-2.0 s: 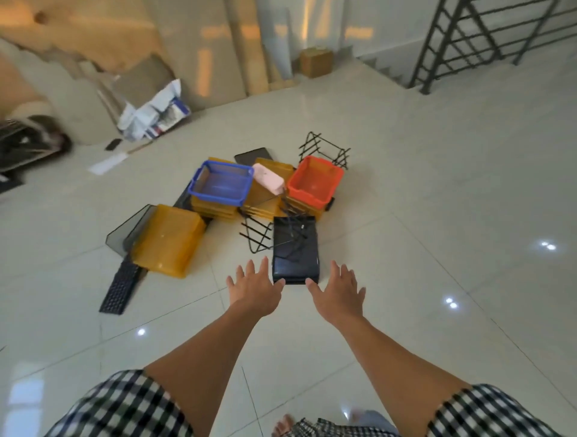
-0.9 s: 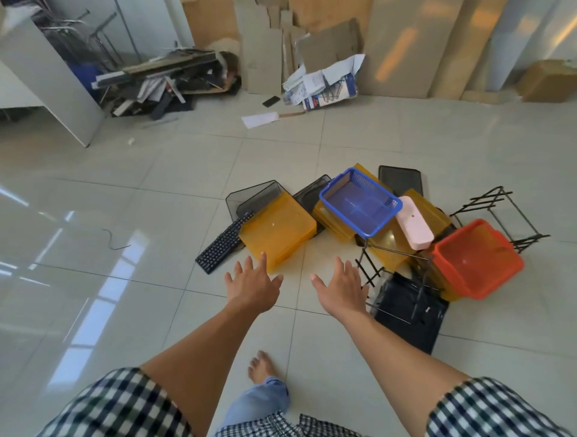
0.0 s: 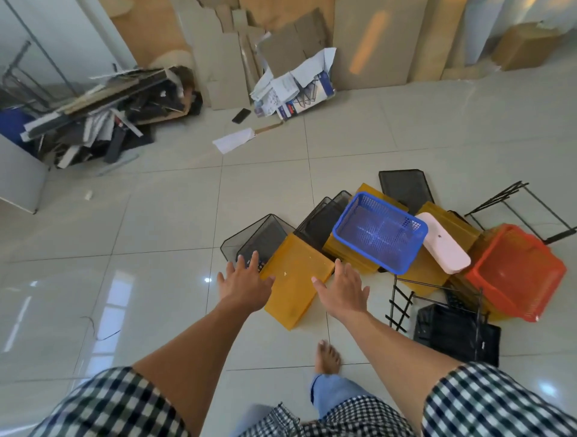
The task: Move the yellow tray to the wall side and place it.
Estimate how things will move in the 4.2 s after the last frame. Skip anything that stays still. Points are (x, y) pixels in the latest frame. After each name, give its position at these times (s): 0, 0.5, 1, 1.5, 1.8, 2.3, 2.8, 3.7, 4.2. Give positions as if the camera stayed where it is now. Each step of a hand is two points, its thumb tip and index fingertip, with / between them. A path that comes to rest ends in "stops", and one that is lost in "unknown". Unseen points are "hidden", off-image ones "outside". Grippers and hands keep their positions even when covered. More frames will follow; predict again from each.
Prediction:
yellow plastic tray: (296, 279) (296, 279) (296, 279) (295, 277) (298, 280) (283, 273) (286, 242) (396, 396) outside
left hand: (272, 271)/(253, 247) (253, 234)/(246, 215) (247, 247)/(246, 233) (271, 268)/(266, 257) (267, 270)/(268, 270) (252, 263)/(252, 265) (243, 231)/(245, 237) (365, 314)/(359, 317) outside
right hand: (314, 276)/(339, 259) (298, 252)/(326, 248) (289, 269)/(312, 274) (305, 289)/(320, 299) (310, 303)/(309, 302) (308, 298)/(301, 295) (312, 280)/(311, 271) outside outside

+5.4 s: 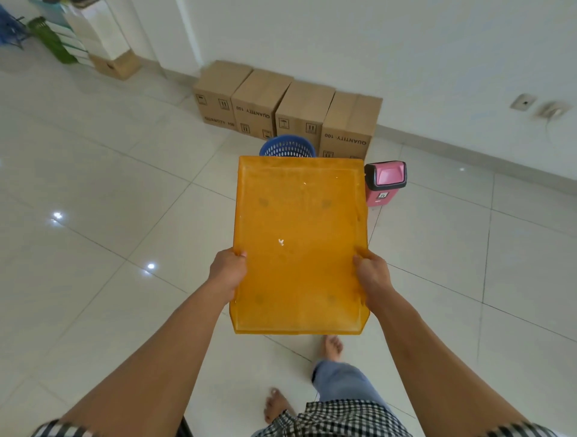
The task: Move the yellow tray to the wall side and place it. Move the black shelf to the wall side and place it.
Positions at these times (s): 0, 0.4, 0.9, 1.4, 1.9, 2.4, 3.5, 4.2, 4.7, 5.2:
yellow plastic tray: (301, 245) (317, 200) (347, 162) (346, 157) (341, 169) (338, 173) (332, 177) (332, 177) (332, 177) hidden
left hand: (243, 250)/(238, 252) (272, 199)/(265, 203) (311, 164)/(308, 173) (318, 146)/(317, 154) (322, 157)/(313, 160) (323, 172)/(314, 169) (331, 152)/(319, 145) (301, 181)/(275, 190) (375, 391)/outside outside
right hand: (359, 257)/(358, 250) (368, 202)/(368, 202) (388, 151)/(387, 154) (378, 159)/(380, 165) (364, 183)/(364, 189) (358, 186)/(361, 186) (349, 150)/(358, 143) (306, 164)/(301, 150) (346, 320)/(314, 291) outside

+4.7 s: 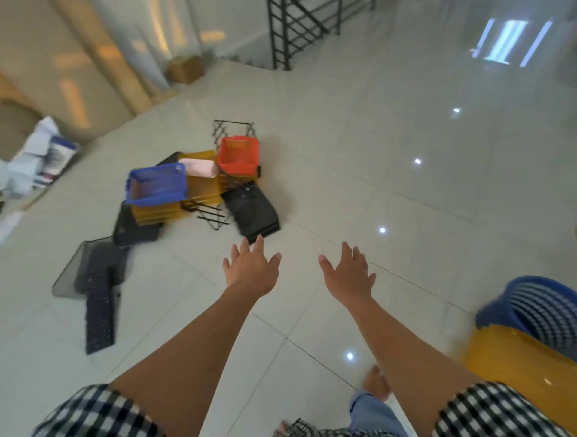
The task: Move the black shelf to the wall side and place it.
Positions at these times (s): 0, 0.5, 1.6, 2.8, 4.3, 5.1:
black wire shelf rack: (216, 205) (216, 205) (216, 205) (216, 205) (225, 198) (225, 158)
left hand: (276, 251)/(257, 234) (148, 279)/(125, 269) (144, 178)/(131, 176) (195, 135)/(191, 133) (208, 173)/(210, 173) (197, 139)/(198, 145)
right hand: (323, 255)/(346, 243) (197, 265)/(222, 244) (181, 174)/(200, 168) (216, 145)/(231, 148) (239, 192)/(250, 195) (233, 156)/(248, 154)

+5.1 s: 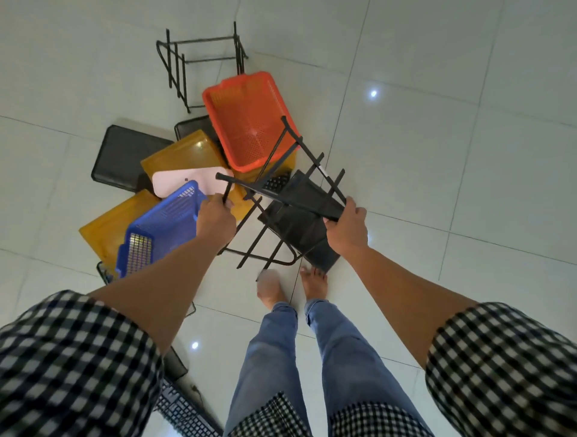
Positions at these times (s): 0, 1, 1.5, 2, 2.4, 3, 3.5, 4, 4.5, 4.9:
black wire shelf rack: (281, 198) (270, 210) (292, 212) (281, 216) (286, 208) (374, 195) outside outside outside outside
left hand: (222, 199)/(225, 204) (229, 227)/(227, 225) (278, 240)/(278, 235) (292, 229)/(294, 224) (288, 193)/(297, 205) (444, 179)/(461, 170) outside outside outside outside
right hand: (324, 218)/(346, 197) (293, 215)/(314, 191) (282, 205)/(294, 181) (283, 181)/(296, 159) (303, 206)/(300, 219) (413, 258)/(387, 277) outside outside outside outside

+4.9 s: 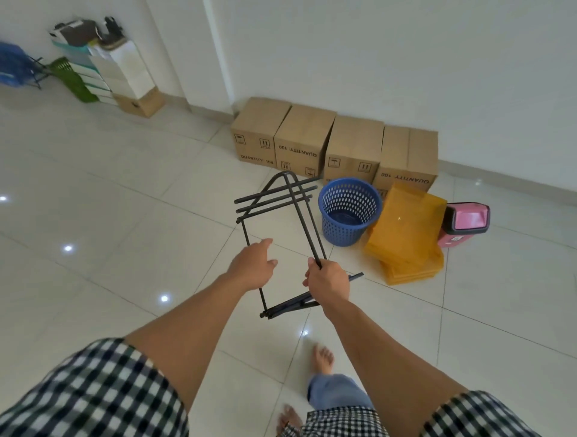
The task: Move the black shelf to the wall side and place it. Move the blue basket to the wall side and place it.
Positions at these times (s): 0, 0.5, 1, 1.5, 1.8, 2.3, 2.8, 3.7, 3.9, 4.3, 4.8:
black wire shelf rack: (287, 243) (273, 175) (263, 151) (266, 160) (275, 173) (285, 181) (287, 186) (286, 181) (286, 181) (286, 181) hidden
left hand: (275, 258)/(270, 236) (266, 137)/(262, 139) (247, 127)/(250, 128) (251, 145)/(253, 149) (257, 161)/(259, 166) (269, 170)/(269, 173) (273, 174)/(271, 180) (287, 141)/(290, 136) (305, 132)/(313, 124) (350, 174)/(373, 162) (379, 423)/(431, 423)
right hand: (312, 257)/(306, 274) (292, 187)/(291, 201) (280, 167)/(283, 177) (284, 172)/(288, 179) (293, 182)/(298, 187) (300, 195)/(304, 195) (300, 196)/(306, 199) (299, 155)/(322, 159) (308, 149)/(334, 159) (352, 192)/(380, 219) outside

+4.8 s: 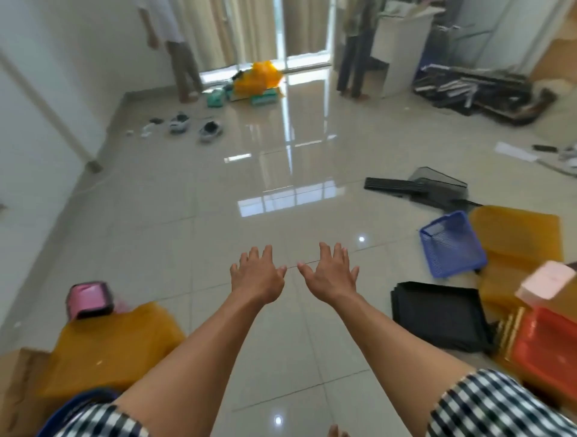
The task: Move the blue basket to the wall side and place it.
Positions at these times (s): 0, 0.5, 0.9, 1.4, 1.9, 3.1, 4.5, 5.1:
blue rectangular basket: (453, 244) (453, 244) (453, 244) (453, 244) (453, 244) (459, 242) (516, 210) (473, 205)
left hand: (283, 263)/(266, 243) (398, 221)/(388, 202) (418, 173)/(418, 159) (463, 155)/(466, 145) (506, 146)/(510, 139) (459, 209)/(459, 206) (526, 165)/(528, 170) (526, 161)/(540, 171)
right hand: (300, 261)/(324, 241) (414, 227)/(441, 225) (439, 187)/(468, 194) (478, 171)/(503, 184) (515, 166)/(538, 180) (475, 242)/(480, 258) (511, 214)/(505, 226) (443, 183)/(432, 195)

